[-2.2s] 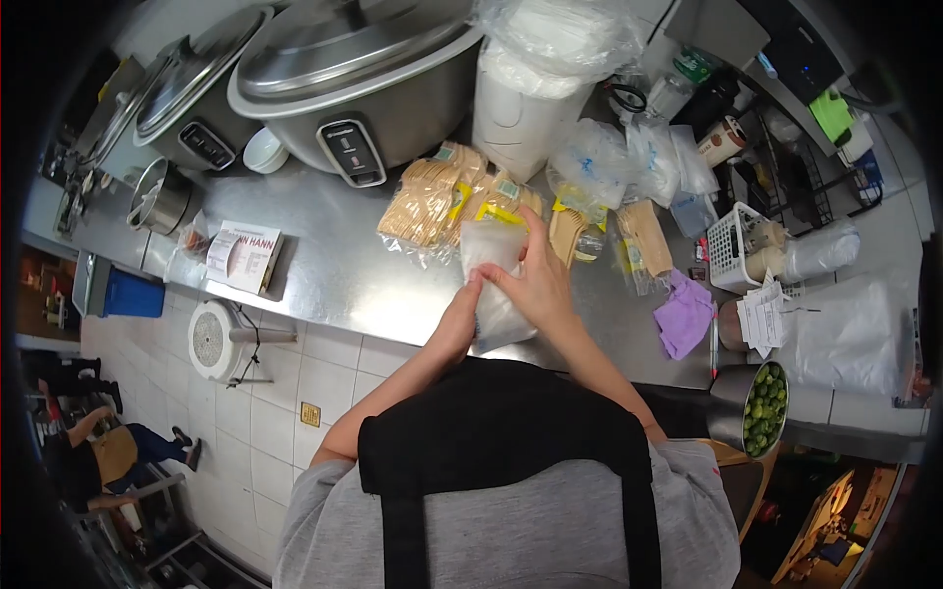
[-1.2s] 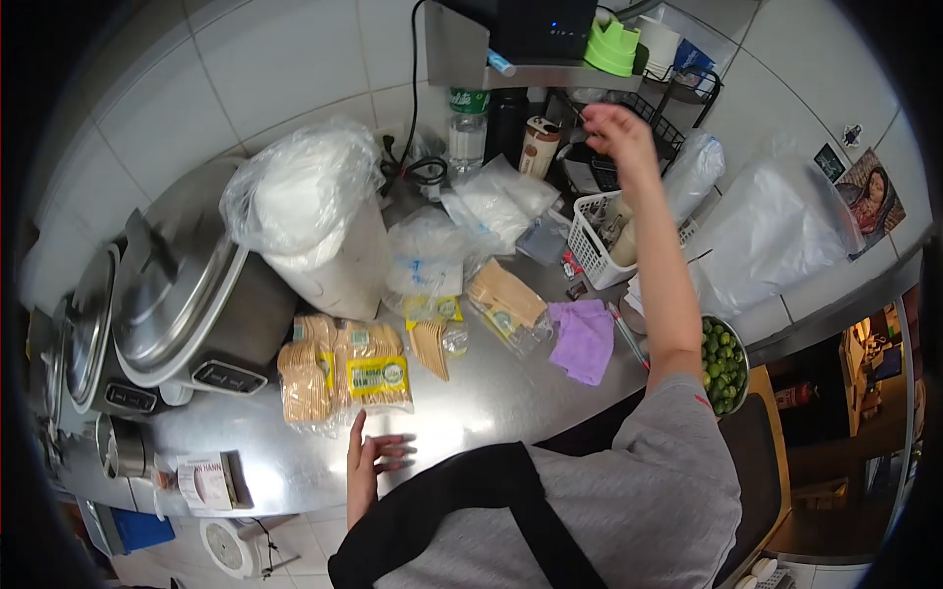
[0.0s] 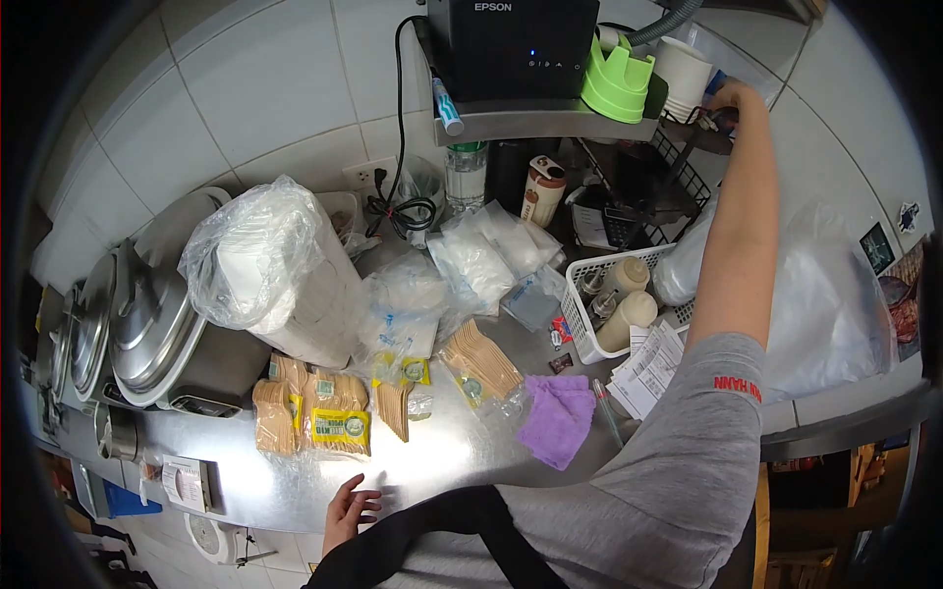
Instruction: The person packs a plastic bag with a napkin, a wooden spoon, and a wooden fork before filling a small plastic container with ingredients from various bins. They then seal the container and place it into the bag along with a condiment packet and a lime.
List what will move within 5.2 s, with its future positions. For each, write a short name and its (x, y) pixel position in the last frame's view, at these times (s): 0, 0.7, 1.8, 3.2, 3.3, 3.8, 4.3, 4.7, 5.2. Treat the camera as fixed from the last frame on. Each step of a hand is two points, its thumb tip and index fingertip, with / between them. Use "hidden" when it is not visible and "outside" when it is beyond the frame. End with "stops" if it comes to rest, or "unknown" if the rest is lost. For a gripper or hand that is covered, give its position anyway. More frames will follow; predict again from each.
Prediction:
small clear sauce cup with hinged lid: hidden hidden (388, 433) outside outside outside outside hidden hidden
right hand: (708, 107)/(718, 104) (710, 75)/(729, 81) (392, 464)/(384, 400) outside outside outside unknown

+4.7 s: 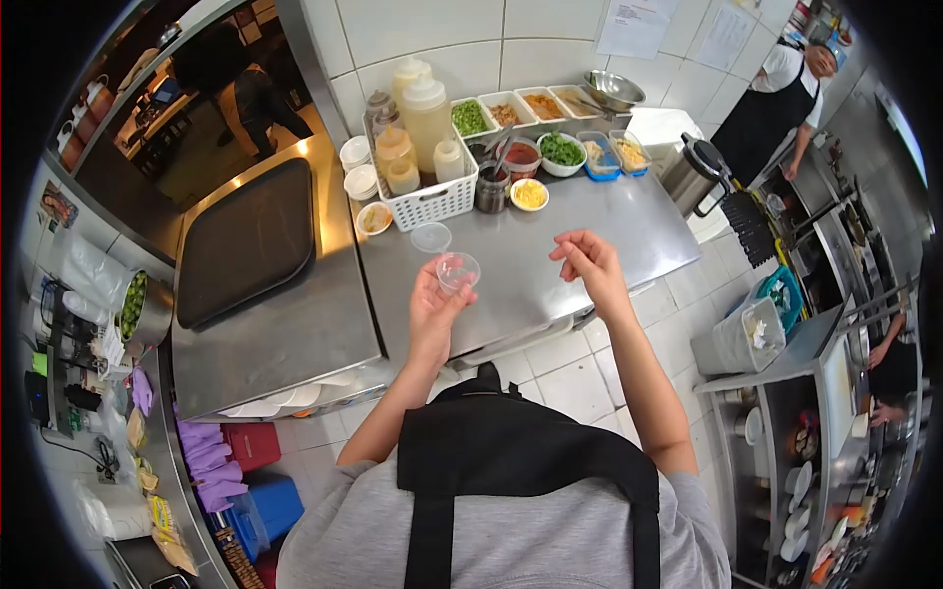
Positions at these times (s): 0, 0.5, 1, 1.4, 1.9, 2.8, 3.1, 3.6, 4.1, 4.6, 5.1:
small clear sauce cup with hinged lid: (458, 272) (428, 203) (443, 206) (447, 207) (460, 205) (471, 188) (474, 167) (477, 156) (479, 147) stops
metal spoon for black beans: (501, 141) (498, 134) (486, 120) (492, 128) (500, 132) (507, 122) (506, 110) (505, 126) (512, 68) (536, 75) (521, 71)
left hand: (467, 286)/(450, 259) (444, 209)/(413, 189) (464, 210)/(424, 199) (470, 213)/(429, 201) (483, 213)/(443, 199) (490, 194)/(455, 181) (491, 172)/(460, 158) unknown
right hand: (566, 242)/(557, 241) (506, 126)/(503, 129) (481, 122)/(477, 123) (483, 122)/(487, 128) (494, 117)/(493, 130) (518, 111)/(509, 120) (518, 97)/(509, 106) (516, 113)/(507, 122) (526, 47)/(514, 61) (539, 85)/(530, 88) (546, 61)/(532, 69)

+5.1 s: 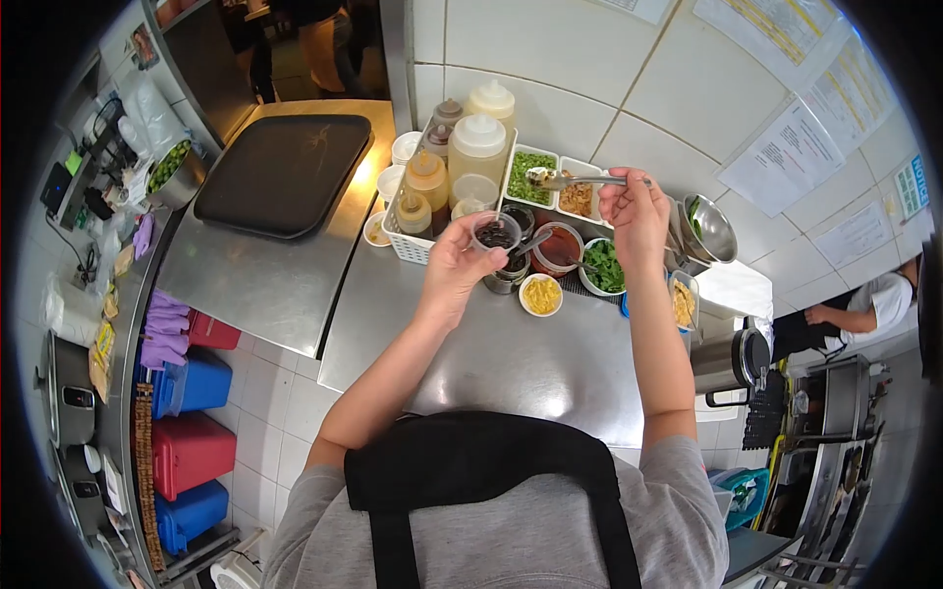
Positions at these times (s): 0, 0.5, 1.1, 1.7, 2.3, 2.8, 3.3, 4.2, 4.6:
small clear sauce cup with hinged lid: (495, 234) (498, 250) (510, 286) (536, 243) (535, 231) (556, 229) (559, 240) (472, 341) (398, 378)
metal spoon for black beans: (575, 180) (560, 207) (545, 211) stops
metal spoon for chili oil: hidden hidden (576, 255) (592, 248) (601, 237) (606, 212) (606, 231) (574, 258) (554, 294)
left hand: (502, 252)/(491, 216) (505, 271)/(493, 229) (515, 305)/(507, 265) (542, 263)/(532, 224) (544, 247)/(534, 213) (563, 244)/(554, 214) (568, 253)/(560, 222) (455, 350)/(472, 310) (362, 387)/(404, 353)
right hand: (634, 172)/(613, 173) (594, 199)/(581, 200) (578, 260)/(581, 254) (627, 253)/(618, 249) (643, 239)/(632, 237) (655, 218)/(639, 211) (661, 238)/(646, 230) (580, 259)/(583, 250) (474, 323)/(459, 315)

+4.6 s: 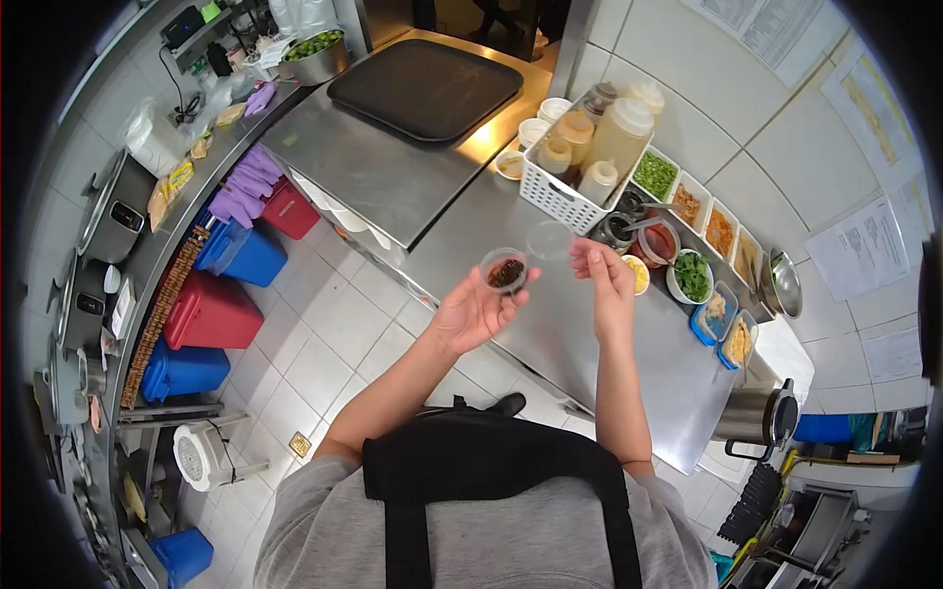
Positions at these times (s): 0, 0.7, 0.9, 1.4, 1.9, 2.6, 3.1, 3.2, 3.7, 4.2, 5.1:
small clear sauce cup with hinged lid: (505, 272) (123, 317) (141, 302) (144, 189) (153, 160) (149, 137) (164, 117) (170, 113) (184, 100) (182, 84) (182, 84)
spike of paper receipts: (273, 52) (273, 52) (273, 52) (273, 52) (273, 52) (273, 52) (273, 52) (273, 52) (273, 52) (266, 57) (238, 121)
left hand: (472, 264)/(516, 256) (219, 299)/(249, 284) (227, 296)/(248, 286) (198, 231)/(223, 214) (198, 199)/(209, 197) (188, 158)/(191, 165) (196, 144)/(202, 145) (199, 140)/(206, 145) (220, 127)/(222, 135) (221, 109)/(223, 107) (283, 67)/(278, 62)
right hand: (592, 251)/(578, 243) (246, 298)/(240, 292) (238, 299)/(233, 292) (214, 234)/(204, 212) (206, 194)/(208, 189) (192, 157)/(198, 163) (205, 149)/(209, 142) (207, 146)/(211, 144) (223, 108)/(233, 108) (263, 41)/(270, 42) (270, 63)/(291, 40)

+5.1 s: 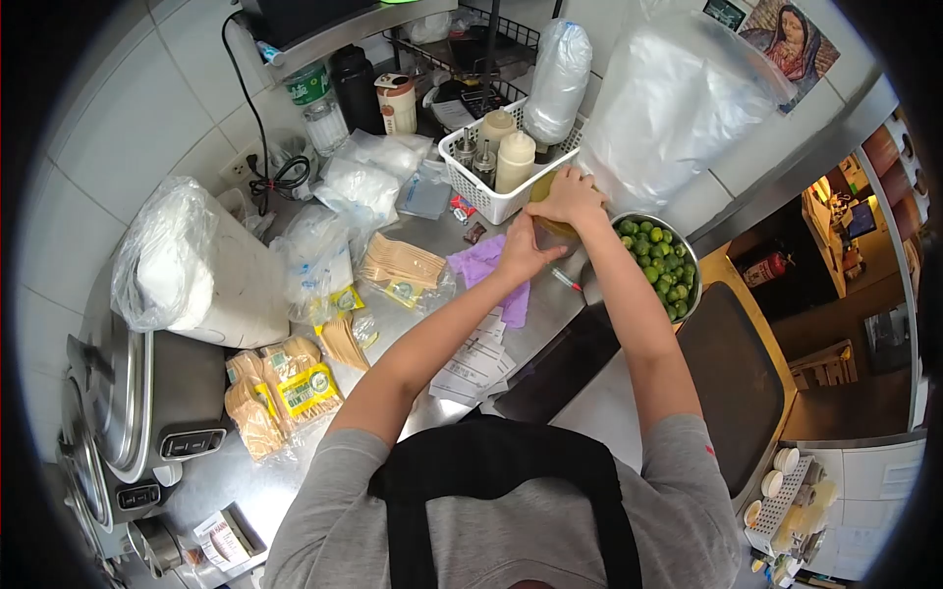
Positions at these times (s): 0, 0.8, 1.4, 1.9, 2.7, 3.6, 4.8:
spike of paper receipts: (473, 362) (473, 362) (473, 362) (473, 362) (465, 359) (559, 205) (559, 205)
round gold jar lid: (553, 199) (590, 183) (603, 182) (549, 204) (553, 253) stops
red and gold condiment packet: hidden hidden (563, 199) (310, 366) (316, 472) (395, 421) (303, 498)
left hand: (561, 247)/(537, 209) (533, 232)/(528, 204) (542, 187)/(544, 182) (292, 319)/(297, 319) (301, 442)/(311, 418) (413, 414)/(400, 383) (310, 392)/(288, 367)
right hand: (530, 212)/(569, 169) (577, 185)/(596, 144) (588, 177)/(617, 136) (530, 211)/(562, 162) (469, 360)/(475, 359) (612, 136)/(629, 124) (355, 421)/(347, 420)

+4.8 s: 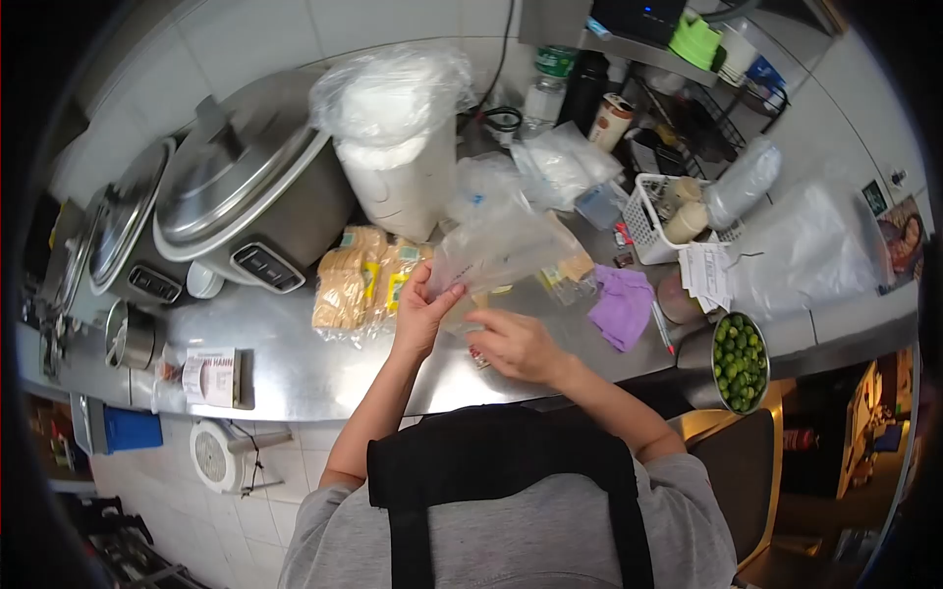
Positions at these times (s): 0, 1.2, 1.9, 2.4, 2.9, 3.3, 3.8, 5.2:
small clear sauce cup with hinged lid: (522, 349) (522, 349) (547, 336) (537, 282) (540, 300) (543, 318) (542, 322) hidden
red and gold condiment packet: (479, 355) (479, 355) (479, 355) (479, 355) (479, 355) (501, 351) (505, 371) hidden
clear plastic bag: (498, 250) (512, 270) (464, 266) (538, 283) (561, 292) (557, 312) (555, 315) (558, 320)
left hand: (462, 290)/(450, 258) (464, 264)/(491, 254) (418, 251)/(451, 224) (536, 341)/(575, 314) (520, 294)/(563, 258) (521, 311)/(562, 276) (519, 324)/(559, 275) (529, 335)/(566, 282)
right hand: (490, 338)/(485, 333) (536, 287)/(538, 271) (553, 345)/(547, 313) (525, 296)/(532, 267) (554, 339)/(555, 331) (483, 408)/(477, 378) (508, 406)/(505, 394) (541, 343)/(539, 338)

